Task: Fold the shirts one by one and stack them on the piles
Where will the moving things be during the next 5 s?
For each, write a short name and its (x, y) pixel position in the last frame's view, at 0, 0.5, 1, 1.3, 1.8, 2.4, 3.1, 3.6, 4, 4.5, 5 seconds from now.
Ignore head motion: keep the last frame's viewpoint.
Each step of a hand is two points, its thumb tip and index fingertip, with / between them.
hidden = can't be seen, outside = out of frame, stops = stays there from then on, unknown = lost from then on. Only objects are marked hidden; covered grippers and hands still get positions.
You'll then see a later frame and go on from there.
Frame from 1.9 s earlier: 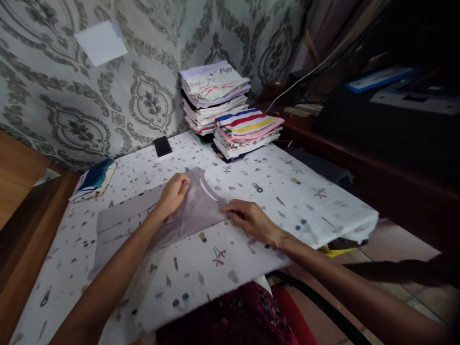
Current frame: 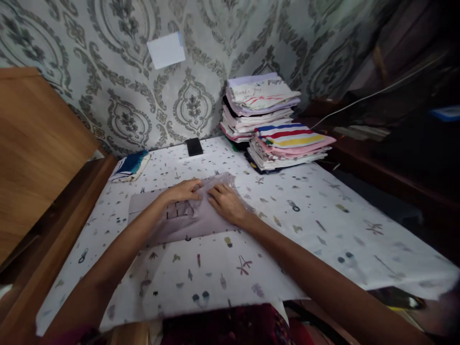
mauve-gray printed T-shirt: (190, 213) (189, 210) (182, 214) (182, 214) (183, 213) (185, 212) (186, 210) (189, 212) (187, 210) (199, 207) (203, 208)
left hand: (202, 195)/(202, 191) (175, 197)/(176, 198) (137, 228)/(132, 228) (134, 228)/(132, 216) (129, 229)/(131, 218) (158, 239)/(175, 232) (142, 235)/(150, 219) (134, 198)/(133, 196) (132, 189)/(128, 187) (188, 178)/(183, 179) (188, 183)/(190, 181)
right hand: (209, 197)/(206, 195) (204, 203)/(202, 193) (203, 203)/(201, 193) (203, 203)/(201, 193) (200, 202)/(198, 197) (187, 195)/(188, 198) (180, 208)/(176, 199) (125, 248)/(122, 250) (141, 234)/(134, 234) (186, 234)/(186, 227) (187, 230)/(187, 224)

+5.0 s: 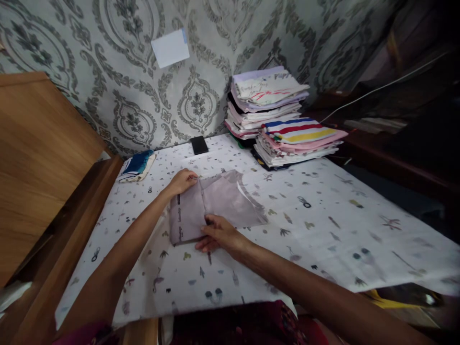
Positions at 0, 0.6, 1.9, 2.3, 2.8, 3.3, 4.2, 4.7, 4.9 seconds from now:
left hand: (196, 182)/(198, 179) (202, 179)/(202, 180) (176, 186)/(178, 187) (194, 182)/(195, 180) (193, 182)/(195, 183) (191, 180)/(193, 183) (191, 195)/(194, 193) (214, 228)/(205, 203) (197, 220)/(201, 216)
right hand: (198, 228)/(197, 223) (205, 225)/(203, 212) (200, 188)/(199, 189) (204, 186)/(203, 191) (204, 194)/(201, 195) (204, 195)/(202, 194) (198, 190)/(191, 190) (190, 196)/(188, 188) (190, 198)/(188, 190)

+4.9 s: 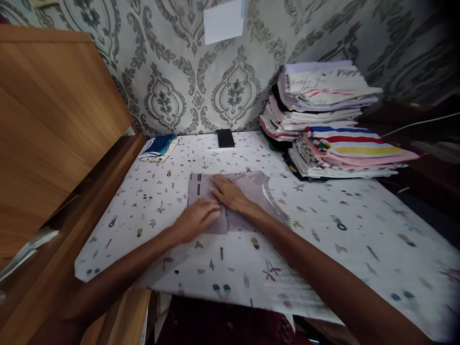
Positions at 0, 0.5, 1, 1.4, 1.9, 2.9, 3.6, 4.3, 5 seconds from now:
mauve-gray printed T-shirt: (231, 203) (234, 202) (233, 203) (233, 202) (235, 202) (234, 201) (234, 200) (257, 202) (261, 205)
left hand: (217, 213)/(220, 209) (193, 176)/(192, 174) (198, 171)/(197, 171) (186, 198)/(187, 202) (179, 243)/(194, 230) (172, 226)/(177, 225) (196, 178)/(189, 177) (260, 160)/(258, 156) (275, 170)/(274, 167)
right hand: (210, 189)/(208, 180) (198, 200)/(204, 185) (198, 201)/(204, 186) (198, 201)/(203, 187) (193, 205)/(196, 193) (196, 205)/(197, 191) (198, 222)/(188, 214) (285, 227)/(269, 218) (299, 233)/(282, 223)

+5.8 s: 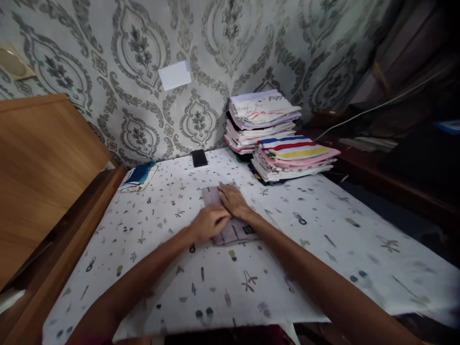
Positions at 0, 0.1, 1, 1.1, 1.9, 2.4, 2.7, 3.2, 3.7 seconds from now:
mauve-gray printed T-shirt: (228, 217) (227, 217) (227, 214) (226, 214) (229, 217) (227, 217) (230, 219) (232, 214) (247, 198)
left hand: (229, 216)/(233, 219) (212, 194)/(215, 197) (208, 187)/(206, 190) (205, 187)/(206, 190) (215, 248)/(218, 249) (206, 258)/(207, 262) (216, 231)/(212, 241) (218, 228)/(219, 226) (229, 208)/(218, 202)
right hand: (220, 192)/(217, 189) (221, 192)/(217, 188) (219, 196)/(216, 188) (218, 197)/(216, 189) (208, 203)/(208, 192) (208, 202)/(209, 191) (210, 200)/(210, 190) (228, 191)/(224, 186) (257, 172)/(258, 170)

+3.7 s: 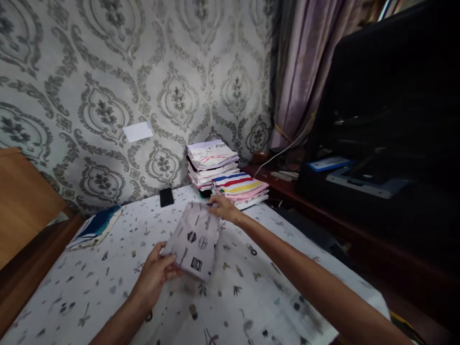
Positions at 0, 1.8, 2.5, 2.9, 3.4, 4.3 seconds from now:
mauve-gray printed T-shirt: (194, 240) (234, 180) stops
blue and white spider T-shirt: (96, 226) (97, 218) (165, 271) (166, 275) (188, 270) (168, 304)
left hand: (181, 252)/(173, 246) (96, 226)/(97, 224) (123, 279)/(126, 279) (137, 271)/(142, 266) (141, 268)/(149, 260) (128, 254)/(121, 256)
right hand: (209, 210)/(209, 207) (217, 186)/(216, 183) (144, 338)/(143, 310) (152, 311)/(157, 316) (232, 243)/(241, 255) (173, 321)/(176, 321)

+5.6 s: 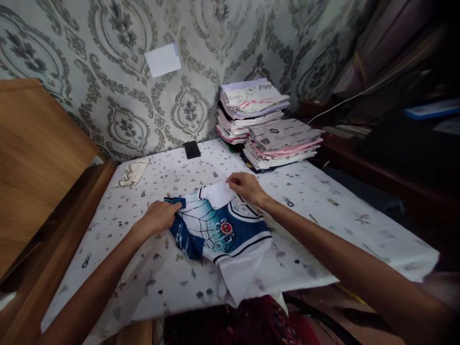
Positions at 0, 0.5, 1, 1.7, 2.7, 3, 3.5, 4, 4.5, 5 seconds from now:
blue and white spider T-shirt: (218, 230) (200, 210) (200, 214) (201, 240) (202, 234) (203, 233) (200, 230) (196, 231) (197, 212) (196, 216)
left hand: (170, 215)/(177, 215) (139, 216)/(141, 217) (178, 238)/(183, 235) (155, 210)/(159, 202) (195, 204)/(200, 194) (198, 205)/(200, 193) (156, 219)/(159, 209) (150, 279)/(155, 277) (153, 228)/(150, 229) (148, 229)/(145, 226)
right hand: (230, 184)/(226, 184) (229, 171)/(231, 168) (237, 208)/(240, 210) (223, 180)/(231, 182) (214, 161)/(211, 158) (224, 165)/(218, 162) (269, 250)/(249, 235) (269, 280)/(259, 283) (250, 206)/(253, 210) (255, 226)/(256, 220)

